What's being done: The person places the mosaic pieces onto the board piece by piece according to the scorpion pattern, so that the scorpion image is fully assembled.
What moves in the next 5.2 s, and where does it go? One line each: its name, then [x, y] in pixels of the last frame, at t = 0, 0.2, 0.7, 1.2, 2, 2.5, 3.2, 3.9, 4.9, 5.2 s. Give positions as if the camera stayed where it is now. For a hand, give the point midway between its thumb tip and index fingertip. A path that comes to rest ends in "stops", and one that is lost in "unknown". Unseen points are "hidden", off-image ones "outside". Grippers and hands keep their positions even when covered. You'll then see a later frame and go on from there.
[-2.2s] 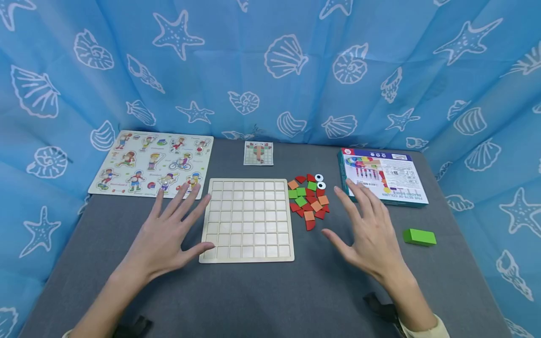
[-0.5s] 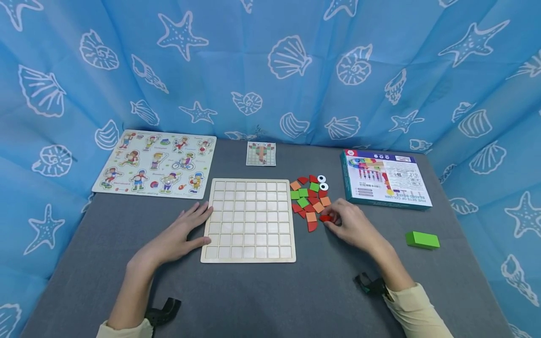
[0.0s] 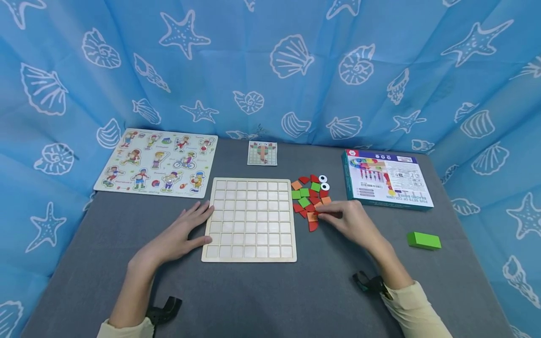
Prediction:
red quarter-circle tile: [320, 211] [309, 207] [286, 198] stops
green square tile: [296, 194] [296, 194] hidden hidden [295, 193] [296, 194] [286, 190] [273, 195] stops
right hand: [323, 213] [314, 208] [291, 198] [287, 195] [298, 193] [299, 195] [291, 190] [279, 197] [304, 182] [308, 181]

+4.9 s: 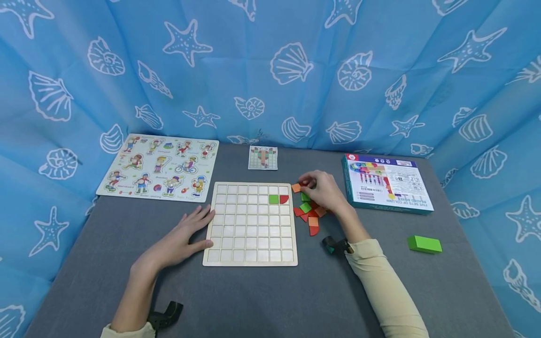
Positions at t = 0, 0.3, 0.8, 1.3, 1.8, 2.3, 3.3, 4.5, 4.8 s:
red quarter-circle tile: [304, 182] [304, 183] [305, 183] [294, 181] [273, 190] stops
round eye tile: [323, 182] [323, 182] [323, 182] [323, 182] [323, 182] [323, 182] [322, 182] [299, 181] [279, 186]
right hand: [304, 185] [308, 185] [310, 186] [299, 180] [280, 187] [279, 189] [325, 180] [303, 182] [285, 186]

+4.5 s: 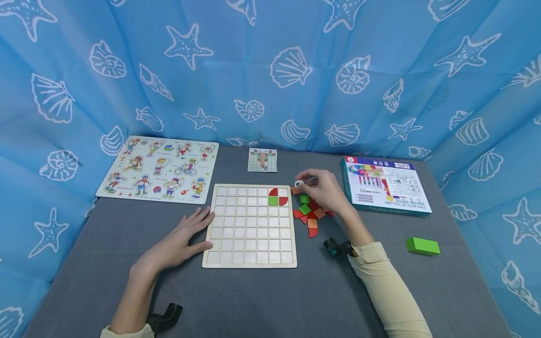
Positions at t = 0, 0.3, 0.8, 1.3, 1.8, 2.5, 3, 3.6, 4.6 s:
round eye tile: [298, 183] [279, 188] [263, 191] stops
red quarter-circle tile: [314, 184] [314, 184] [314, 184] [314, 184] [314, 184] [314, 184] [313, 182] [290, 187] [262, 201]
right hand: [302, 183] [285, 188] [268, 188] [264, 191] [277, 188] [317, 182] [316, 183] [295, 188] [265, 200]

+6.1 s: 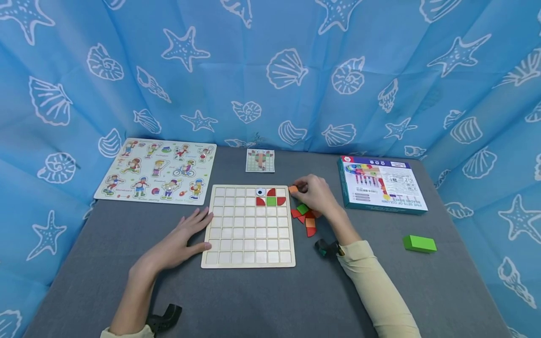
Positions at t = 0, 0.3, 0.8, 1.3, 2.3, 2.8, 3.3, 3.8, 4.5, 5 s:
orange square tile: [293, 189] [295, 189] [293, 188] [272, 194] [250, 201] stops
red quarter-circle tile: [311, 199] [311, 199] [311, 199] [311, 199] [311, 199] [311, 199] [311, 198] [310, 198] [310, 197] [286, 196]
right hand: [298, 189] [298, 191] [298, 186] [278, 195] [256, 202] [259, 201] [287, 196] [315, 199] [313, 200] [289, 198]

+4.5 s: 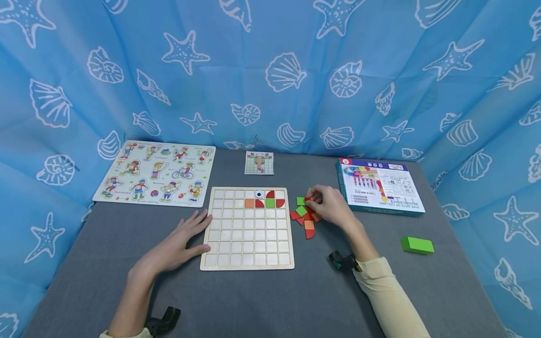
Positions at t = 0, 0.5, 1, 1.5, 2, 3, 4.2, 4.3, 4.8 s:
red quarter-circle tile: [309, 199] [285, 198] [249, 202] [239, 204] stops
green square tile: [300, 201] [300, 201] [300, 201] [300, 201] [300, 201] [301, 199] [291, 197] [286, 196] [248, 202]
right hand: [312, 201] [287, 200] [254, 199] [243, 202] [243, 205] [304, 199] [296, 196] [291, 195] [255, 201]

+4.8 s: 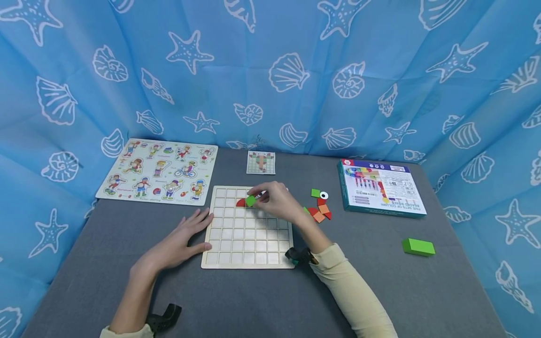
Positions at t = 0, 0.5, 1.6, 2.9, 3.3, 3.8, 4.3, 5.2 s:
green square tile: [250, 201] [231, 201] stops
red quarter-circle tile: [321, 202] [321, 202] [321, 202] [324, 201] [320, 197] [304, 208] [282, 198] [231, 191]
right hand: [257, 200] [236, 203] [276, 201] [323, 203] [319, 200] [305, 210] [285, 200] [236, 191]

